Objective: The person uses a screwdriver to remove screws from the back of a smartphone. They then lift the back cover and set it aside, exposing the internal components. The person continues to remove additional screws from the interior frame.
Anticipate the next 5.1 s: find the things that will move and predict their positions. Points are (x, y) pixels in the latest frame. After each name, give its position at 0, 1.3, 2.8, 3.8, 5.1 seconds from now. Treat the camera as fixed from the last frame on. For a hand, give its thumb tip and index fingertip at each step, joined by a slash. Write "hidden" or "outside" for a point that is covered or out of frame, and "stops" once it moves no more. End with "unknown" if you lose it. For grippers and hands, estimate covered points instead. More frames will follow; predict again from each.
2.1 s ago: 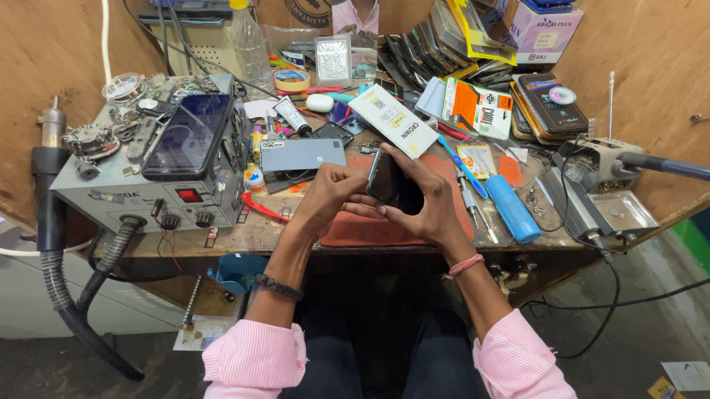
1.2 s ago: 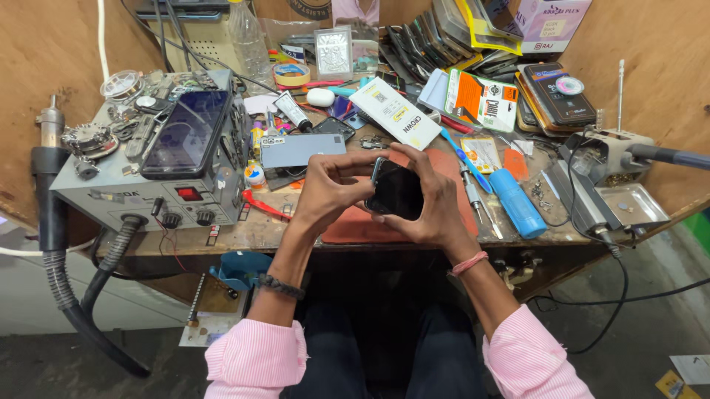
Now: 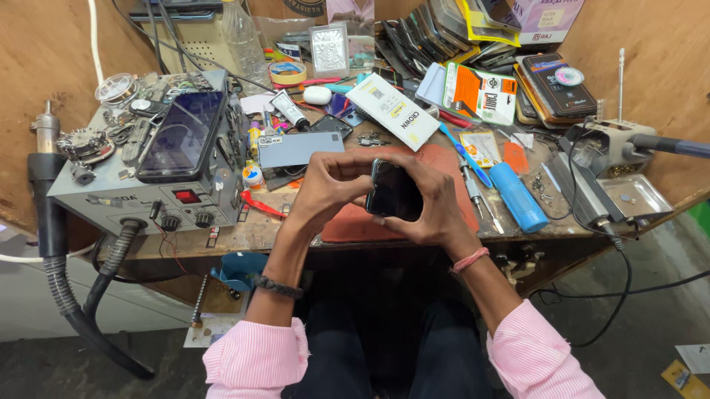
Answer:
black smartphone: (395, 192) (386, 196) (412, 187) stops
left hand: (374, 179)/(387, 157) (369, 188)/(367, 166) (401, 199)/(397, 165) (391, 209)/(399, 176) (382, 206)/(388, 196)
right hand: (377, 219)/(384, 158) (371, 228)/(380, 148) (426, 141)/(430, 165) (435, 141)/(437, 163) (432, 134)/(436, 143)

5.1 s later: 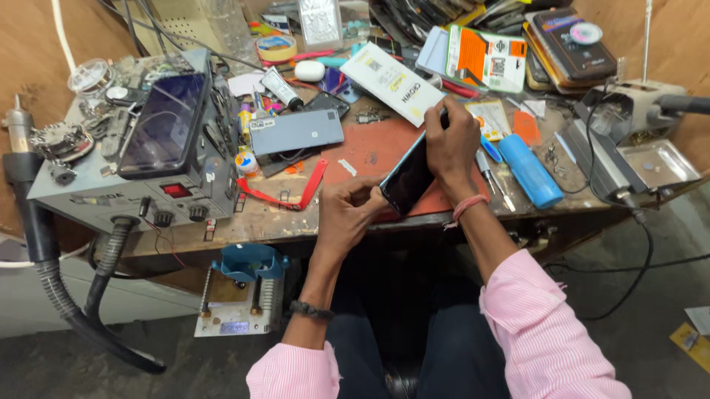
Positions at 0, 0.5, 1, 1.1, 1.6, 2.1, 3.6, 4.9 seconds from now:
black smartphone: (414, 170) (416, 170) (419, 172) (422, 171) (422, 170) (427, 169) (430, 164) (434, 166)
left hand: (381, 188)/(388, 177) (385, 192)/(390, 179) (394, 199)/(395, 181) (396, 199)/(396, 182) (400, 187)/(395, 183) (410, 181)/(410, 166) (442, 149)/(435, 127) (455, 128)/(460, 96)
right hand: (432, 106)/(437, 116) (433, 105)/(437, 117) (448, 98)/(441, 118) (455, 97)/(443, 123) (466, 100)/(447, 125) (465, 100)/(447, 123) (469, 102)/(444, 123) (469, 107)/(451, 114)

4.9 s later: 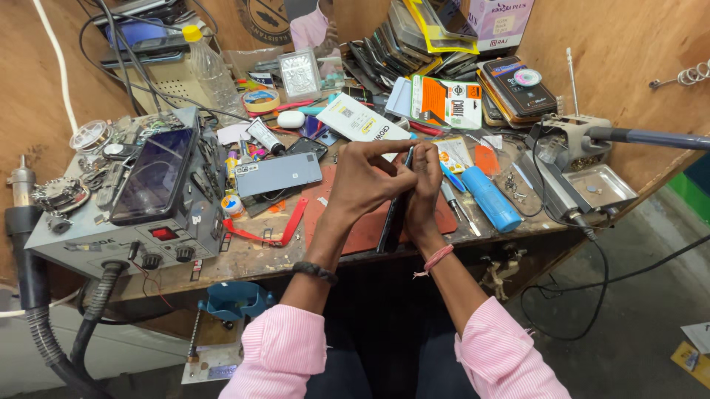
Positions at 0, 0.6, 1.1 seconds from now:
black smartphone: (397, 202) (397, 200) (404, 173)
left hand: (410, 168)/(413, 139) (419, 148)/(411, 141) (412, 127)/(407, 119)
right hand: (423, 149)/(409, 155) (416, 152)/(412, 153) (417, 125)/(418, 100)

